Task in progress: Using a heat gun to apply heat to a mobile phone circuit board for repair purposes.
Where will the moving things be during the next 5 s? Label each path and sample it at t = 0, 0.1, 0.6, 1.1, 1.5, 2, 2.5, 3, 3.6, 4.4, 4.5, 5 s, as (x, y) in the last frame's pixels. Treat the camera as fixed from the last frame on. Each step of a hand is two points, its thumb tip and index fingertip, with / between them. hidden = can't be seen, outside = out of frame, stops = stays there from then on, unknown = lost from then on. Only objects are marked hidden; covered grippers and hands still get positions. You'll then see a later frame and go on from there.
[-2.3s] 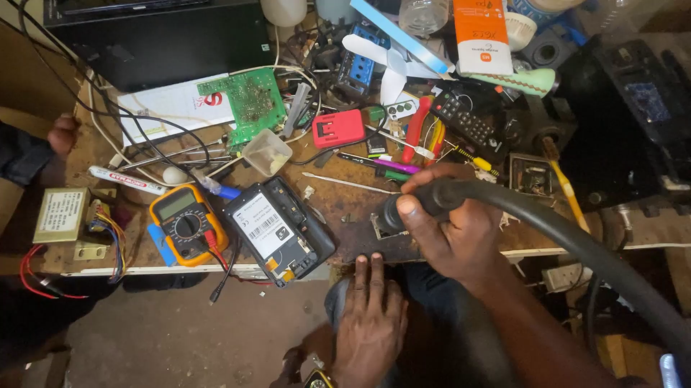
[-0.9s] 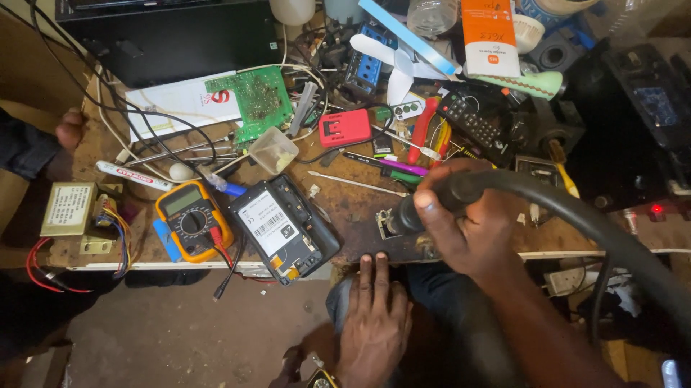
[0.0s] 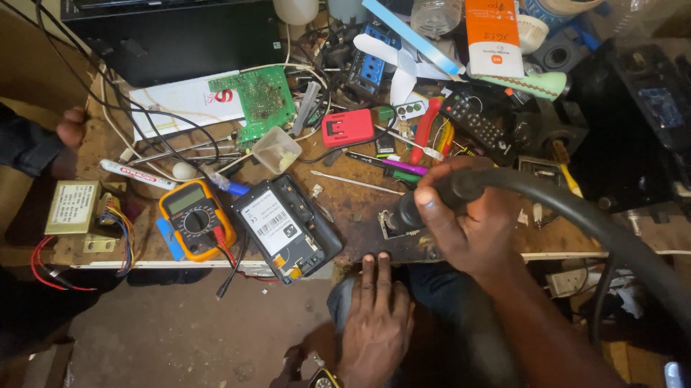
black heat gun with hose: (443, 195) (444, 195) (440, 200) (440, 202) (444, 201) (453, 201) (454, 203) (457, 201) (472, 193) stops
right hand: (424, 193)/(428, 183) (427, 191)/(432, 180) (419, 197)/(426, 189) (418, 200)/(424, 188) (423, 199)/(427, 193) (435, 196)/(437, 189) (433, 200)/(434, 191) (436, 202)/(442, 189) (451, 192)/(457, 185) (454, 187)/(459, 177) (457, 186)/(464, 175) (455, 190)/(460, 181)

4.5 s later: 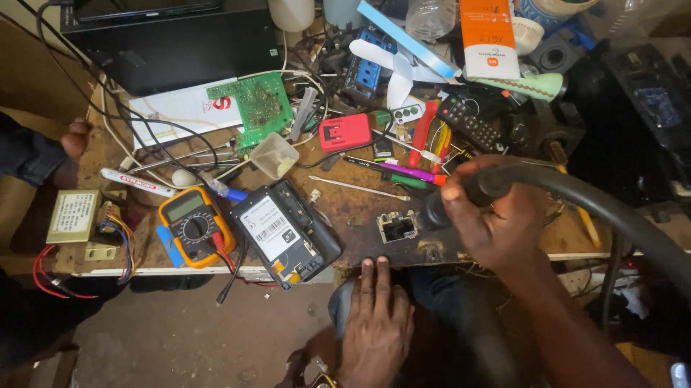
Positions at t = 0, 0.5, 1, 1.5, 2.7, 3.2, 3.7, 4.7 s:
black heat gun with hose: (472, 192) (469, 196) (465, 199) (470, 200) (455, 206) (440, 207) (436, 209) (435, 205)
right hand: (451, 190)/(458, 178) (449, 194)/(455, 185) (446, 197)/(450, 185) (451, 196)/(457, 185) (437, 202)/(436, 198) (422, 206)/(425, 198) (417, 206)/(423, 195) (417, 201)/(417, 196)

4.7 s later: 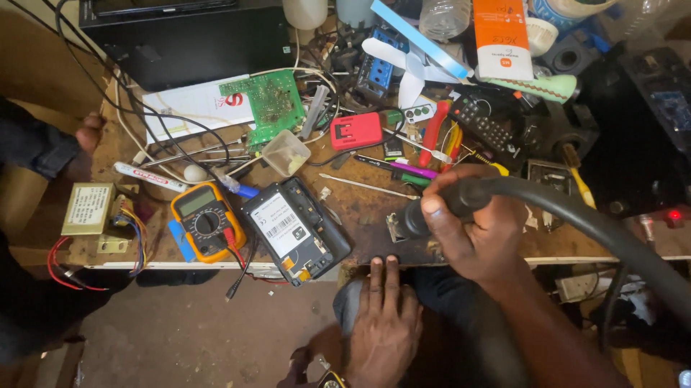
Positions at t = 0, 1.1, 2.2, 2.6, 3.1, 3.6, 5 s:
black heat gun with hose: (450, 204) (453, 196) (472, 195) (486, 193) (489, 191) (491, 191) (447, 202)
right hand: (432, 199)/(432, 194) (434, 196)/(439, 185) (453, 192)/(453, 185) (468, 189)/(473, 179) (471, 188)/(472, 183) (472, 186)/(477, 176) (429, 197)/(429, 192)

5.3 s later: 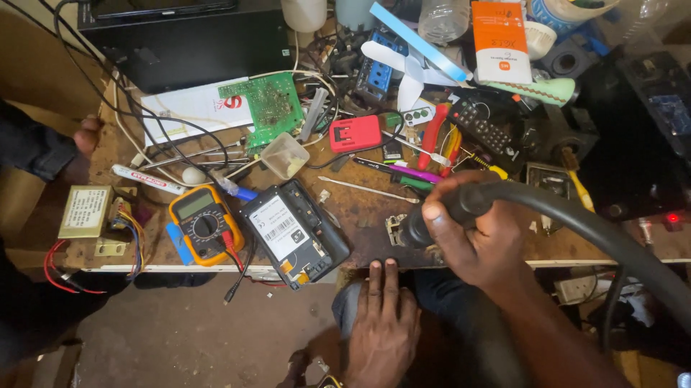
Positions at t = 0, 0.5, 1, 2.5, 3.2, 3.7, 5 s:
right hand: (431, 208)/(433, 200) (437, 206)/(439, 198) (446, 207)/(446, 201) (440, 200)/(441, 190) (433, 197)/(435, 190) (439, 194)/(440, 188) (445, 198)/(448, 188)

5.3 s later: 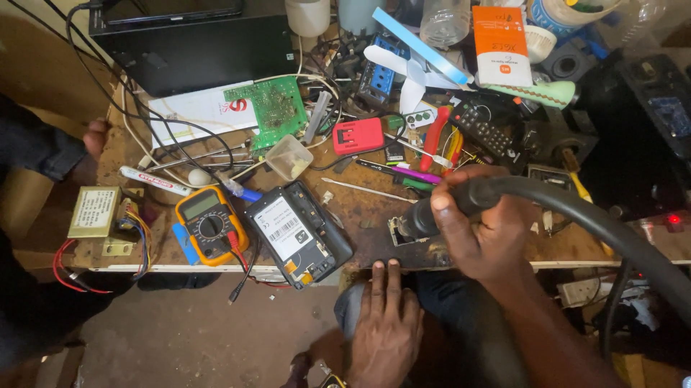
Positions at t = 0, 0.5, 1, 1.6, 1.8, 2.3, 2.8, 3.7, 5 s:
right hand: (442, 197)/(443, 191) (428, 204)/(430, 201) (431, 201)/(430, 200) (439, 206)/(438, 201) (441, 205)/(440, 200) (448, 199)/(448, 194) (447, 198)/(448, 192) (439, 200)/(446, 190) (438, 199)/(442, 189)

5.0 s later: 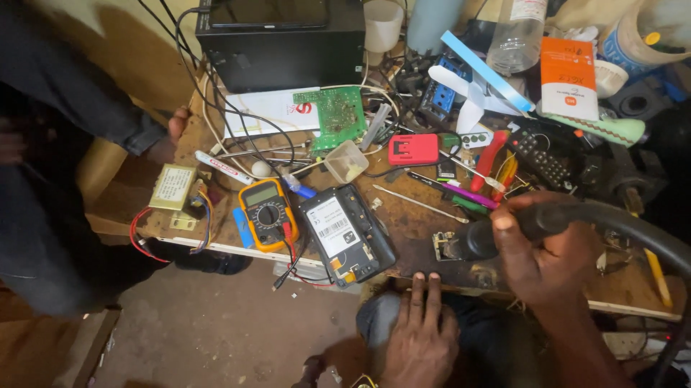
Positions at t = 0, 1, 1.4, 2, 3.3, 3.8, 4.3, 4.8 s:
left hand: (454, 320)/(444, 311) (452, 324)/(444, 314) (452, 322)/(444, 313) (451, 321)/(444, 313) (450, 321)/(444, 319) (446, 310)/(433, 283) (446, 313)/(432, 280) (446, 318)/(441, 316)

